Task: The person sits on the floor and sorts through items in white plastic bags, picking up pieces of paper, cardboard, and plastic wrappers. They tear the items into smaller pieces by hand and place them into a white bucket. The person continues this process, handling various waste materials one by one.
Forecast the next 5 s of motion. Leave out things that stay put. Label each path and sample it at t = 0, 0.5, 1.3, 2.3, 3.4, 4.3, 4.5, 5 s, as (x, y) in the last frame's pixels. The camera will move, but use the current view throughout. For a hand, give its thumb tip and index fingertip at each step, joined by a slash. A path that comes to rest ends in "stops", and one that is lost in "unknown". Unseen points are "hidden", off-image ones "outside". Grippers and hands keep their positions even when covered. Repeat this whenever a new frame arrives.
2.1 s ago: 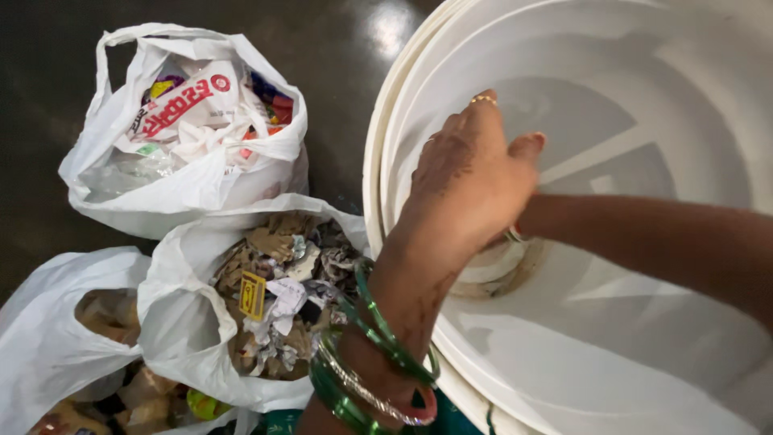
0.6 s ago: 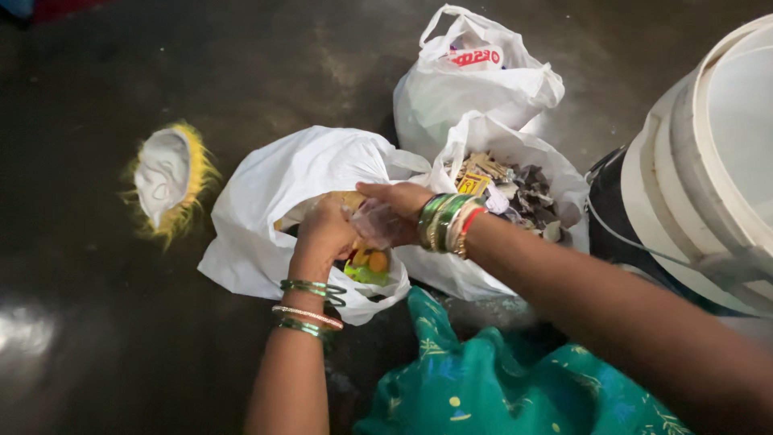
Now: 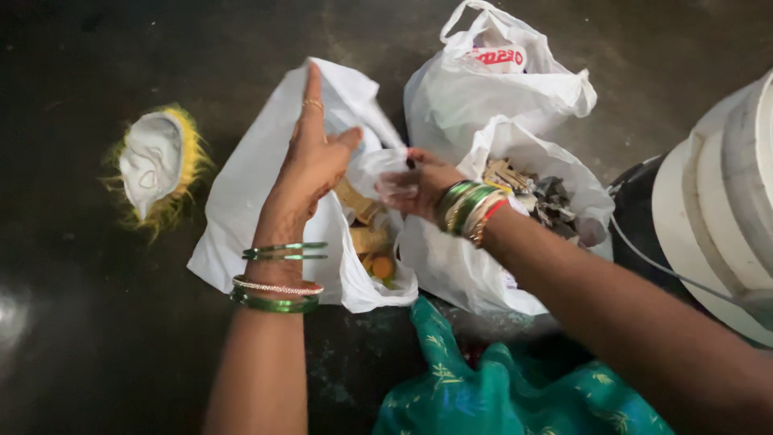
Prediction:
white plastic bag of paper and cardboard scraps: (519, 217) (519, 217) (504, 248) (471, 242) (577, 267) (575, 293) (565, 296) (577, 332)
white plastic bag of small bottles: (308, 199) (296, 221) (270, 221) stops
small clear plastic bottle: (382, 172) (369, 250) hidden hidden hidden hidden hidden hidden
left hand: (355, 136)/(310, 71) (340, 226)/(328, 207) (477, 213)/(448, 203) (420, 225)/(423, 227) (541, 76)/(541, 47) (580, 135)/(597, 134) (607, 195)/(612, 182) (589, 213)/(599, 199)
right hand: (409, 167)/(408, 153) (377, 247)/(373, 241) (488, 165)/(481, 157) (538, 283)/(538, 260) (644, 92)/(661, 65) (612, 185)/(607, 161) (616, 160)/(613, 160) (604, 191)/(606, 180)

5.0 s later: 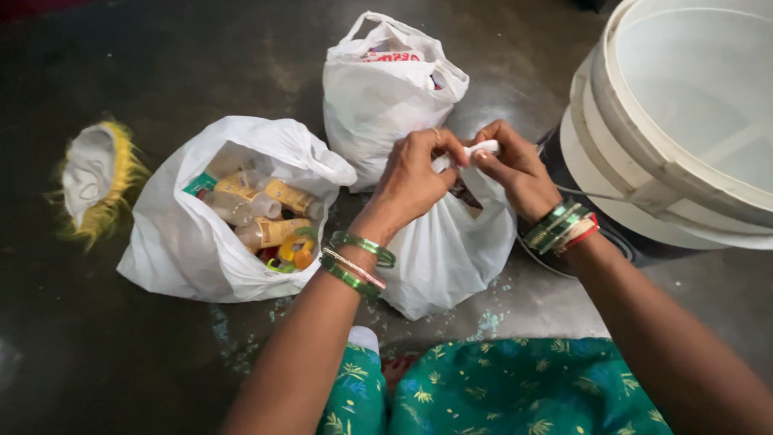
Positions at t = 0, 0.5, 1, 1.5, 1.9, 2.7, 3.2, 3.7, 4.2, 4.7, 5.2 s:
white plastic bag of paper and cardboard scraps: (444, 248) (454, 240) (447, 244) (422, 229) (429, 232) stops
white plastic bag of wrappers: (389, 97) (389, 97) (389, 97) (389, 97) (354, 80) (388, 74) (384, 60) (378, 87) (381, 91) (375, 85) (362, 88)
left hand: (460, 168)/(465, 156) (463, 144)/(468, 139) (430, 131)/(423, 120) (386, 137)/(375, 132) (335, 15)/(317, 1) (366, 33)/(360, 37) (427, 44)/(432, 27) (418, 60)/(428, 77) (425, 74)/(429, 69) (393, 57)/(400, 39) (351, 81)/(359, 55)
right hand: (475, 154)/(476, 146) (480, 168)/(488, 156) (493, 210)/(494, 204) (472, 229)/(476, 208) (403, 96)/(405, 68) (441, 26)/(434, 17) (439, 40)/(435, 8) (418, 60)/(422, 40) (437, 70)/(434, 64) (436, 65)/(437, 61) (444, 101)/(450, 105)

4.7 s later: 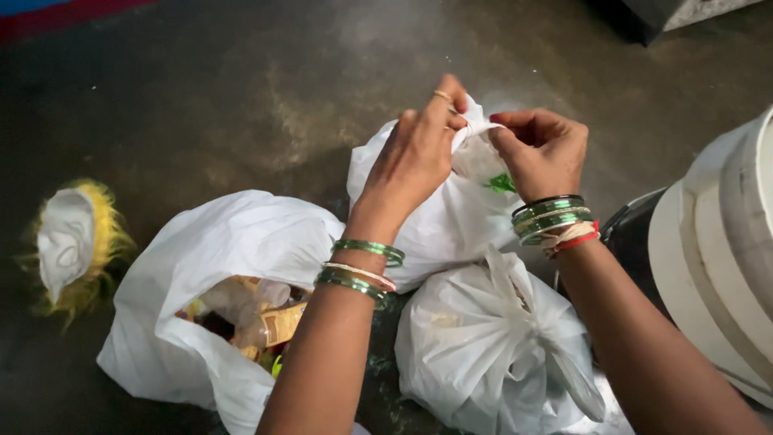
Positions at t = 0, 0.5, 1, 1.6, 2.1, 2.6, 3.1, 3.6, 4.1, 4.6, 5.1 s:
white plastic bag of wrappers: (441, 205) (422, 194) (407, 207) stops
white plastic bag of small bottles: (220, 308) (220, 308) (206, 287) (205, 286) (233, 299) (228, 317) (249, 317) (233, 316) (230, 333) (268, 300) (275, 303)
left hand: (444, 124)/(456, 104) (386, 144)/(397, 115) (347, 274)/(327, 233) (289, 240)/(293, 227) (194, 120)/(215, 100) (299, 145)/(295, 134) (347, 173)/(374, 182) (291, 179)/(267, 157) (287, 205)/(277, 173) (200, 248)/(184, 256) (345, 167)/(330, 137)
right hand: (497, 130)/(498, 124) (499, 166)/(507, 171) (394, 214)/(404, 181) (343, 245)/(342, 236) (281, 110)/(282, 110) (309, 171)/(305, 151) (358, 168)/(361, 103) (337, 193)/(313, 172) (360, 165)/(355, 145) (431, 171)/(434, 172) (438, 181)/(435, 151)

